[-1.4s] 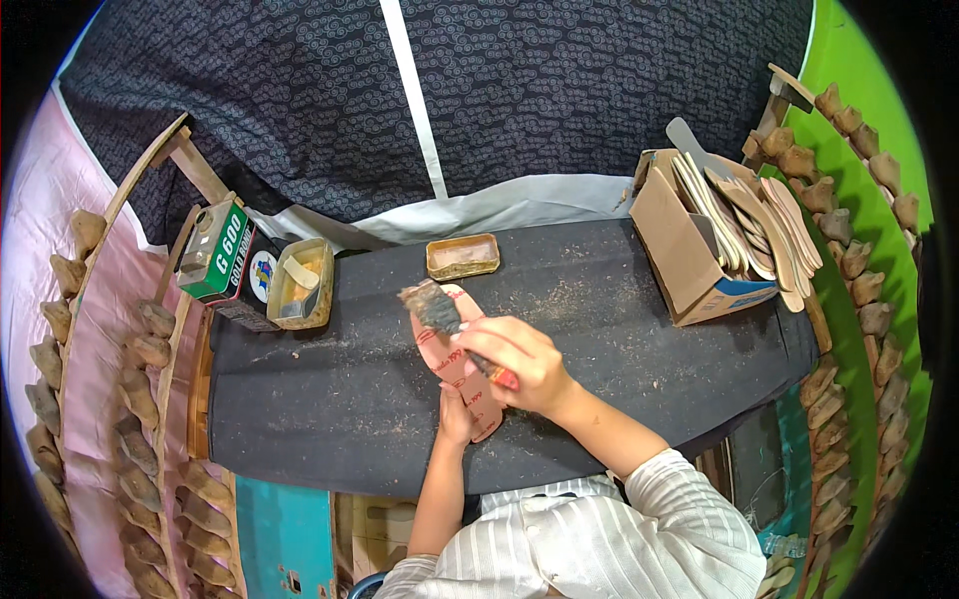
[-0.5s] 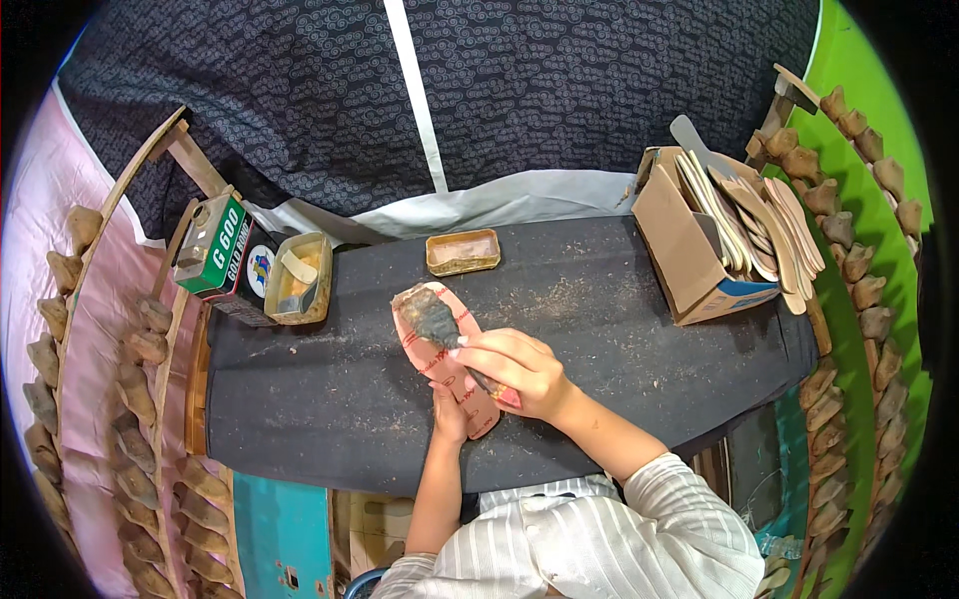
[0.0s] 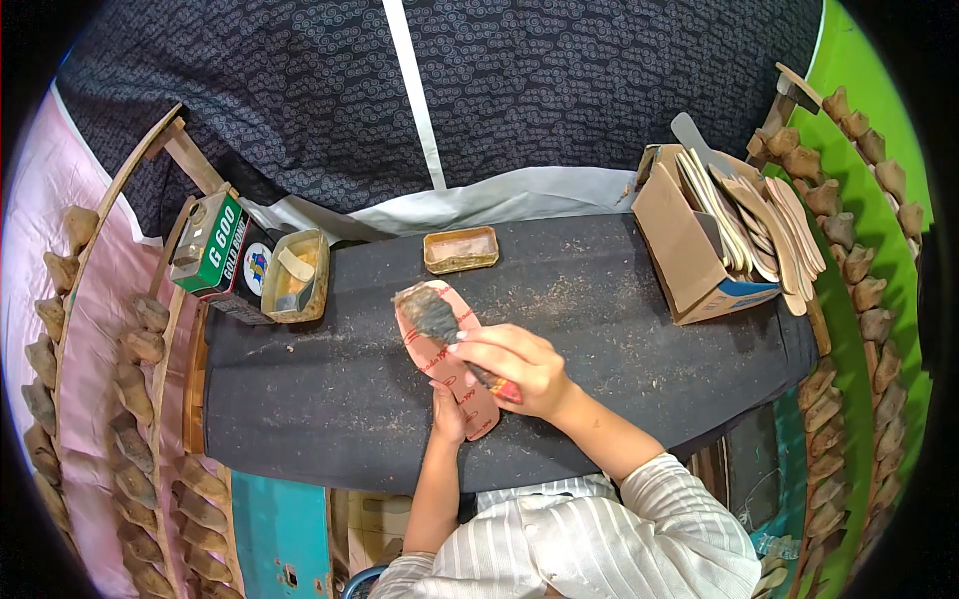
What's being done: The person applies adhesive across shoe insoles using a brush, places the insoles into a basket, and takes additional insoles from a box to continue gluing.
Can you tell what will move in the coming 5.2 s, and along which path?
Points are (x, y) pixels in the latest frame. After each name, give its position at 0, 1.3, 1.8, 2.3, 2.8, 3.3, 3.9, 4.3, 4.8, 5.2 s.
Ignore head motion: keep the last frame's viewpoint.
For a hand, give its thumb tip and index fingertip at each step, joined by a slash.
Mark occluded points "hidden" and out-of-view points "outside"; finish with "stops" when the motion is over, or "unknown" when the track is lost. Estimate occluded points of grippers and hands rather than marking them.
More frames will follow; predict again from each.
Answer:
pink insole with red lettering: (448, 364) (414, 339) (396, 338) (383, 340) (363, 346) (375, 345) (384, 342) (377, 346) (402, 338) (441, 346)
glue brush with red-tipped handle: (460, 344) (460, 390) (458, 403) (463, 411) (482, 427) (487, 426) (493, 396) (500, 425) (496, 397) (504, 350)
left hand: (425, 381)/(463, 350) (390, 363)/(444, 346) (371, 359)/(430, 336) (359, 364)/(411, 332) (336, 373)/(386, 331) (347, 372)/(398, 328) (359, 367)/(408, 324) (349, 369)/(400, 329) (373, 368)/(427, 329) (410, 368)/(465, 344)
right hand: (470, 370)/(464, 348) (476, 418)/(455, 398) (471, 427)/(457, 410) (477, 433)/(461, 417) (493, 446)/(480, 434) (500, 444)/(487, 431) (504, 415)/(491, 397) (511, 439)/(499, 428) (510, 418)/(497, 401) (510, 369)/(507, 347)

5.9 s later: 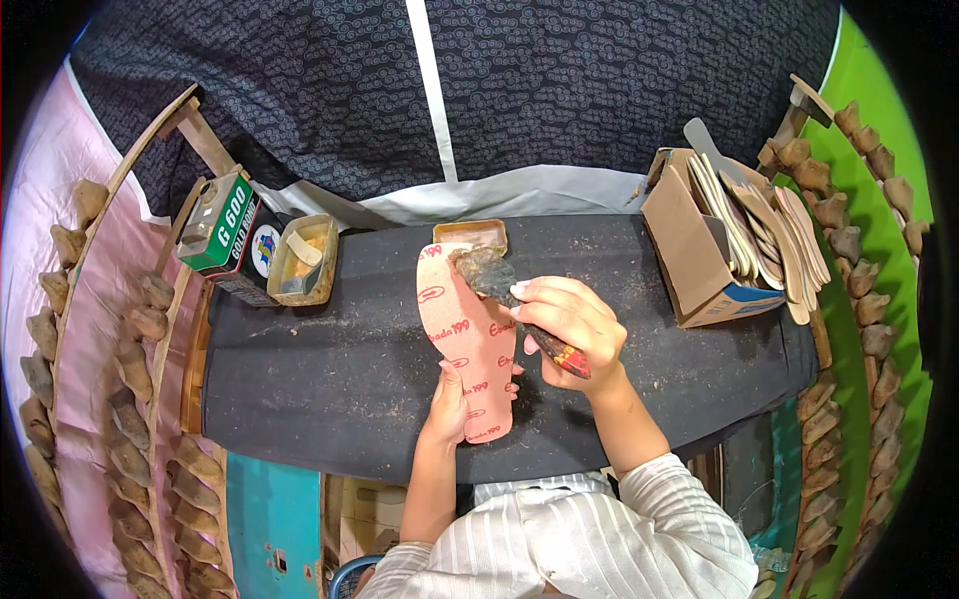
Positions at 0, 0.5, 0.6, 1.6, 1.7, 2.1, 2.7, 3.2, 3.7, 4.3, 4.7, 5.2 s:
pink insole with red lettering: (469, 338) (445, 326) (445, 326) (437, 327) (436, 327) (433, 322) (382, 321) (381, 327) (457, 334) stops
glue brush with red-tipped handle: (520, 307) (507, 386) (510, 366) (508, 309) (508, 319) (497, 343) (498, 414) (511, 412) (518, 294) (531, 276) (522, 274) (510, 274)
left hand: (437, 358)/(496, 345) (409, 348)/(462, 330) (418, 351)/(468, 334) (406, 350)/(462, 332) (405, 350)/(460, 330) (398, 346)/(454, 323) (353, 348)/(410, 314) (356, 353)/(410, 319) (424, 348)/(466, 333) (433, 346)/(471, 330) (425, 344)/(464, 327) (423, 345)/(464, 328)
right hand: (520, 333)/(522, 309) (513, 403)/(507, 384) (511, 391)/(505, 367) (512, 321)/(508, 300) (507, 331)/(507, 313) (497, 367)/(496, 348) (503, 442)/(497, 421) (523, 426)/(510, 412) (523, 307)/(516, 290) (533, 298)/(529, 273) (527, 289)/(522, 265) (512, 290)/(509, 268)

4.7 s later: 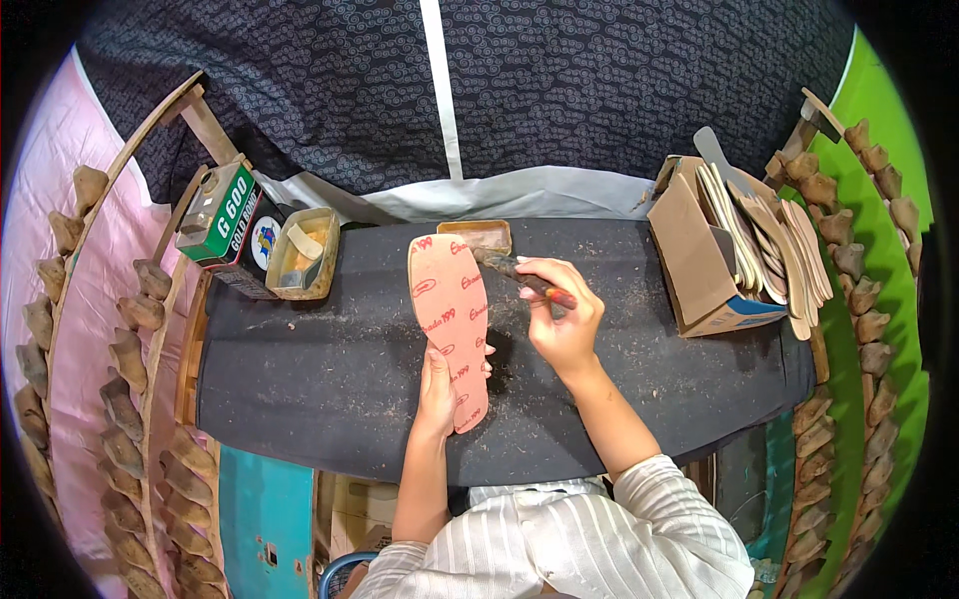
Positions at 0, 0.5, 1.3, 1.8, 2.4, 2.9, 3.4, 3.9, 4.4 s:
pink insole with red lettering: (454, 329) (453, 331) (383, 313) (382, 316) (422, 326) (466, 341) stops
glue brush with red-tipped handle: (527, 279) (515, 278) (479, 410) (476, 408) (512, 385) (533, 280) (541, 290) (537, 299) (535, 296)
left hand: (425, 345)/(465, 328) (423, 346)/(465, 330) (358, 340)/(412, 312) (354, 342)/(411, 307) (388, 347)/(440, 321) (430, 355)/(478, 344) (441, 360)/(485, 352) (443, 362)/(481, 352) (438, 360)/(476, 350)
right hand: (531, 293)/(528, 269) (517, 294)/(515, 273) (493, 425)/(479, 408) (484, 430)/(477, 411) (525, 401)/(510, 384) (542, 293)/(534, 276) (547, 306)/(543, 287) (539, 314)/(537, 295) (530, 311)/(533, 290)

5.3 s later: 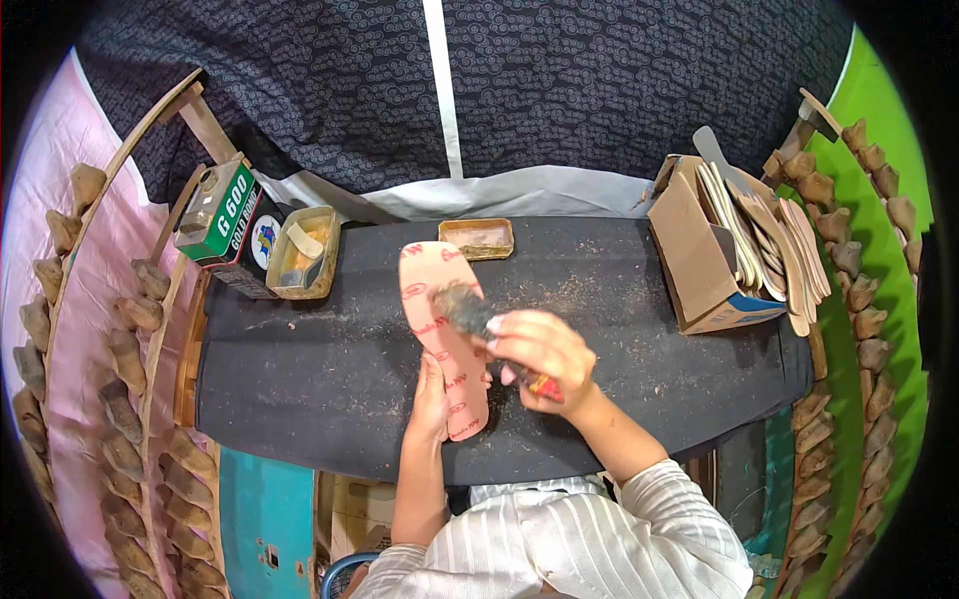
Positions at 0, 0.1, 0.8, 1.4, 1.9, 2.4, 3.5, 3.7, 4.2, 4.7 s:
pink insole with red lettering: (451, 338) (427, 327) (382, 327) (427, 336) (424, 336) (412, 334) (384, 335) (384, 336) (430, 332) (436, 331)
glue brush with red-tipped handle: (499, 340) (483, 389) (488, 425) (500, 390) (507, 389) (502, 427) (512, 415) (515, 403) (497, 393) (503, 413)
left hand: (422, 349)/(462, 335) (397, 343)/(452, 330) (354, 349)/(401, 316) (393, 354)/(442, 330) (395, 355)/(439, 327) (383, 352)/(426, 317) (358, 354)/(386, 311) (355, 356)/(389, 311) (397, 349)/(448, 317) (406, 348)/(457, 320)
right hand: (496, 362)/(497, 345) (482, 410)/(480, 391) (503, 440)/(487, 428) (507, 411)/(497, 394) (514, 407)/(506, 393) (516, 435)/(500, 422) (523, 428)/(511, 414) (524, 424)/(513, 408) (511, 416)/(496, 396) (519, 424)/(502, 410)

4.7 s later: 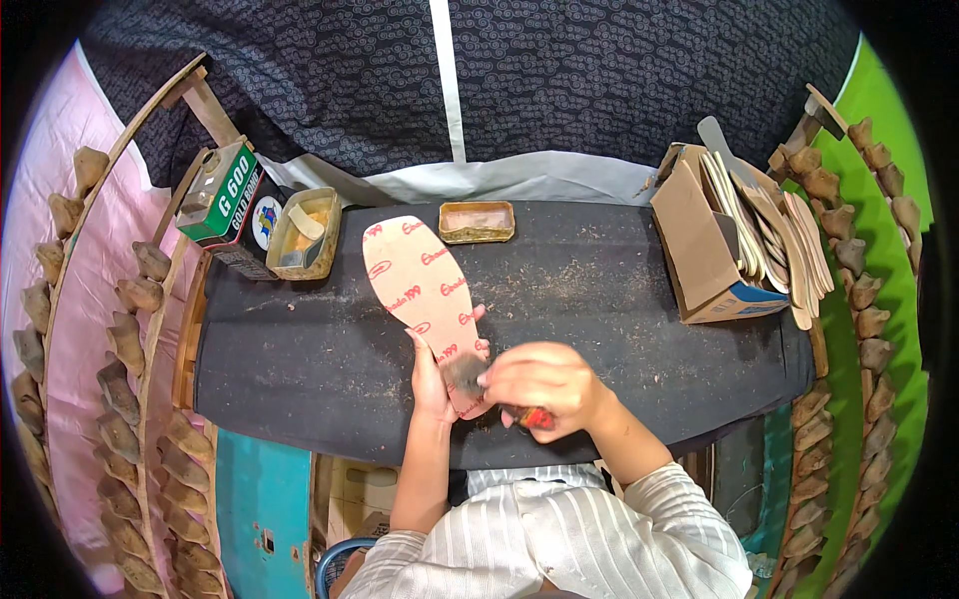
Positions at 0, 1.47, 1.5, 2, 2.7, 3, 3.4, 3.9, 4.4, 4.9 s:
pink insole with red lettering: (433, 311) (479, 330) (479, 329) (462, 324) stops
glue brush with red-tipped handle: (499, 394) (565, 257) (566, 256) (558, 257) (521, 281) (521, 280) (505, 283) (518, 264) (511, 279) (502, 278)
left hand: (403, 329)/(455, 301) (452, 341)/(488, 332) (451, 341)/(487, 331) (433, 335)/(472, 324) (439, 335)/(474, 323) (438, 333)/(469, 320) stops
right hand: (515, 406)/(497, 391) (564, 276)/(557, 250) (568, 277)/(562, 253) (559, 274)/(555, 251) (530, 294)/(521, 268) (524, 292)/(520, 272) (505, 295)/(504, 271) (516, 280)/(514, 259) (516, 289)/(509, 270) (509, 286)/(502, 267)

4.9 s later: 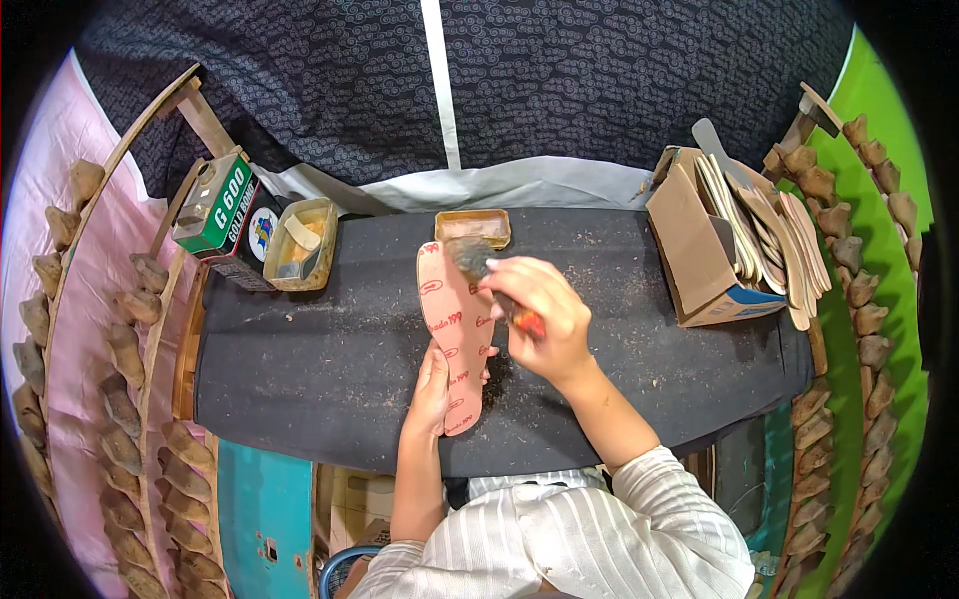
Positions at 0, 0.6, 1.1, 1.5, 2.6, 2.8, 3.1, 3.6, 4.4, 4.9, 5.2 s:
pink insole with red lettering: (458, 334) (456, 333) (440, 328) (405, 319) (387, 313) (385, 314) (386, 314) (394, 311) (444, 321) (451, 329) (451, 327)
glue brush with red-tipped handle: (499, 288) (508, 278) (502, 312) (479, 379) (462, 409) (474, 412) (477, 400) (513, 390) (496, 335) (509, 258) (532, 254)
left hand: (433, 344)/(463, 327) (430, 343)/(460, 327) (412, 341)/(445, 322) (376, 337)/(415, 311) (362, 328)/(412, 302) (357, 331)/(406, 300) (364, 334)/(410, 300) (370, 329)/(418, 297) (420, 339)/(450, 314) (425, 346)/(462, 326) (424, 340)/(460, 321)
right hand: (506, 296)/(499, 277) (506, 293)/(505, 274) (509, 327)/(504, 310) (487, 397)/(478, 382) (470, 427)/(461, 414) (482, 431)/(471, 414) (482, 424)/(474, 407) (523, 412)/(509, 395) (505, 352)/(490, 332) (522, 268)/(509, 252) (539, 269)/(529, 247)

